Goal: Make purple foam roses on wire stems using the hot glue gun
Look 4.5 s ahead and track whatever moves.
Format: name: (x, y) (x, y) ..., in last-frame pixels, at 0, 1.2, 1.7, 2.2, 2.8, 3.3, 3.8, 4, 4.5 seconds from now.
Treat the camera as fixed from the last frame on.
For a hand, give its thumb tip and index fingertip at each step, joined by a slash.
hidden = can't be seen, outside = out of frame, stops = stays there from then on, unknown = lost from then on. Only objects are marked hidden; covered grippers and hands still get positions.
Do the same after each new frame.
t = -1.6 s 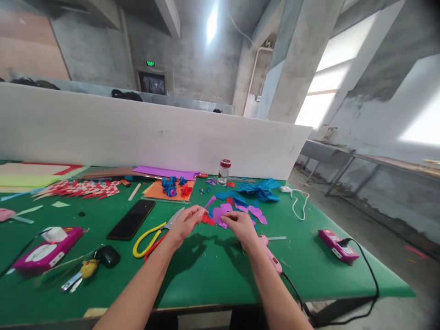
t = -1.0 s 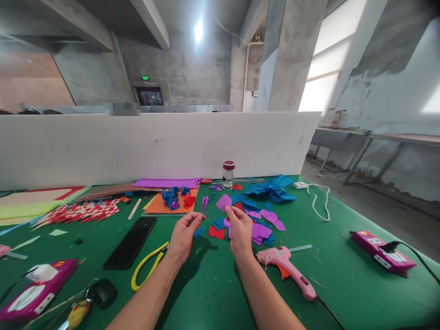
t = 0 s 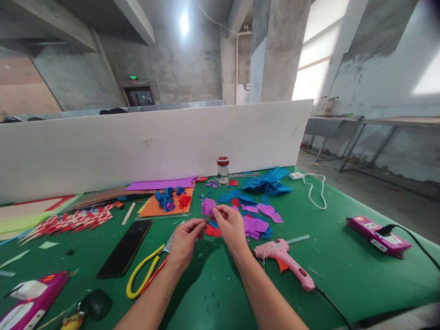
right hand: (214, 208)/(210, 212) (212, 211)/(208, 214) (211, 212)/(208, 216) (210, 212)/(208, 217) (210, 213)/(207, 217) (209, 213)/(207, 217) (209, 213)/(206, 217) (209, 213)/(206, 217) (207, 217)/(207, 208)

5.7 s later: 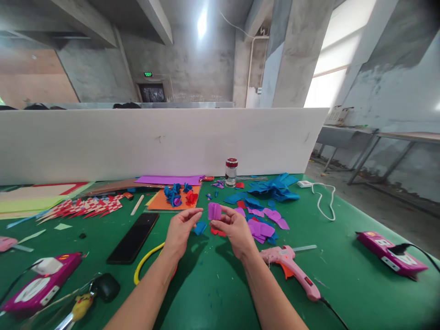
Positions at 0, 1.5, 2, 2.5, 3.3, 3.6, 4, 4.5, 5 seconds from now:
purple rose bud on wire stem: (214, 214) (209, 218) (207, 214) stops
purple petal: (214, 212) (209, 214) (206, 210) (205, 210) (203, 211) (206, 209) (205, 210) stops
left hand: (203, 214)/(203, 210) (211, 222)/(212, 218) (209, 219)/(208, 216) (209, 218)/(207, 216) (209, 219)/(205, 219) (210, 218)/(209, 212) (209, 219)/(207, 213) (211, 219)/(209, 214) (209, 218)/(208, 217)
right hand: (212, 221)/(214, 206) (208, 226)/(211, 214) (208, 220)/(211, 217) (208, 220)/(210, 218) (207, 221)/(208, 218) (209, 218)/(209, 216) (208, 218)/(209, 217) (208, 218)/(209, 220) (207, 223)/(203, 222)

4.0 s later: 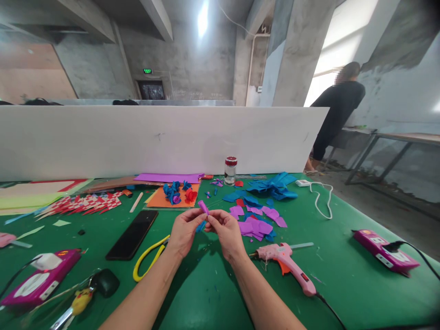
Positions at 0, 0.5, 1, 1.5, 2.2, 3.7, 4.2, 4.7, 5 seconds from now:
purple rose bud on wire stem: (205, 210) (203, 210) (203, 211) (211, 219) (207, 212) (208, 210) (204, 211) (203, 207) (203, 207)
purple petal: (203, 207) (202, 208) (201, 209) (211, 217) (207, 209) (208, 207) (204, 208) (202, 204) (203, 204)
right hand: (207, 216)/(208, 214) (207, 215)/(208, 217) (206, 221)/(202, 220) (210, 220)/(202, 224) stops

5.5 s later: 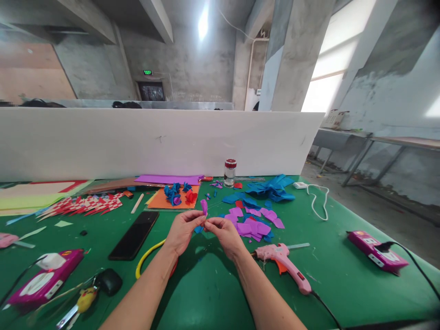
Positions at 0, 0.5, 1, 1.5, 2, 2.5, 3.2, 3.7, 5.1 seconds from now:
purple rose bud on wire stem: (204, 209) (203, 209) (211, 210) (211, 211) (211, 213) stops
purple petal: (204, 206) (203, 206) (211, 208) (211, 209) (211, 211) stops
pink hot glue gun: (280, 257) (280, 257) (281, 255) (286, 242) (257, 228) (251, 224) (242, 228) stops
left hand: (207, 218)/(205, 214) (206, 217)/(204, 214) (213, 219)/(211, 217) (213, 221)/(211, 219) (213, 222)/(211, 220) (215, 223)/(213, 221) stops
right hand: (204, 223)/(202, 226) (216, 218)/(212, 218) (289, 261)/(294, 268) (292, 256)/(287, 252) (253, 234)/(253, 228) (246, 235)/(244, 227) (240, 242)/(237, 227) stops

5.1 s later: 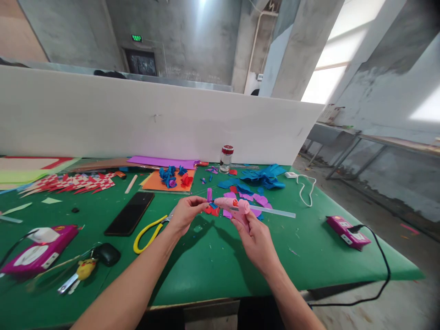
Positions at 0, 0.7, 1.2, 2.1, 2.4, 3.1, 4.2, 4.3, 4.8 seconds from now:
pink hot glue gun: (238, 209) (238, 209) (239, 208) (242, 208) (254, 216) (261, 226) stops
right hand: (236, 220)/(234, 210) (237, 219)/(234, 209) (238, 219)/(235, 208) (239, 220)/(239, 212) (253, 220)/(250, 220) (263, 228)/(262, 232) (222, 208)/(213, 203) (222, 208)/(213, 203) (218, 211)/(212, 200)

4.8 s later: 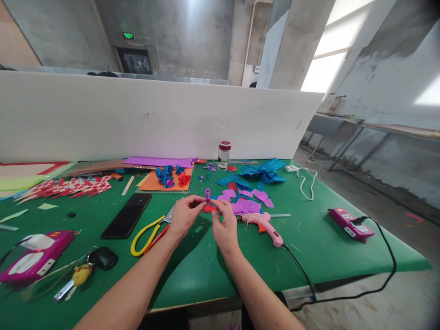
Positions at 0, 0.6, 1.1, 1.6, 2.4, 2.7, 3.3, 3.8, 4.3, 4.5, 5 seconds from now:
purple rose bud on wire stem: (208, 196) (193, 186) (202, 192) (208, 189) (202, 188) (201, 188) (203, 189) (208, 193) (204, 189) (202, 188) (208, 191)
purple petal: (208, 194) (192, 185) (202, 190) (208, 187) (202, 185) (201, 185) (203, 187) (208, 191) (204, 187) (202, 187) (208, 189)
left hand: (209, 203)/(208, 202) (199, 195)/(197, 195) (206, 201)/(205, 202) (210, 203)/(211, 204) (206, 201)/(206, 205) (206, 201)/(206, 204) (209, 202)/(209, 204) (212, 205)/(211, 204) (209, 202)/(209, 203) (210, 202)/(210, 204) (212, 206)/(212, 208)
right hand: (215, 210)/(208, 199) (211, 193)/(211, 199) (204, 199)/(202, 198) (207, 196)/(206, 194) (214, 195)/(215, 199) (212, 195)/(211, 198) (207, 197)/(206, 193) (207, 198)/(205, 201) (210, 193)/(207, 196) (214, 190)/(211, 197) (205, 199)/(204, 201)

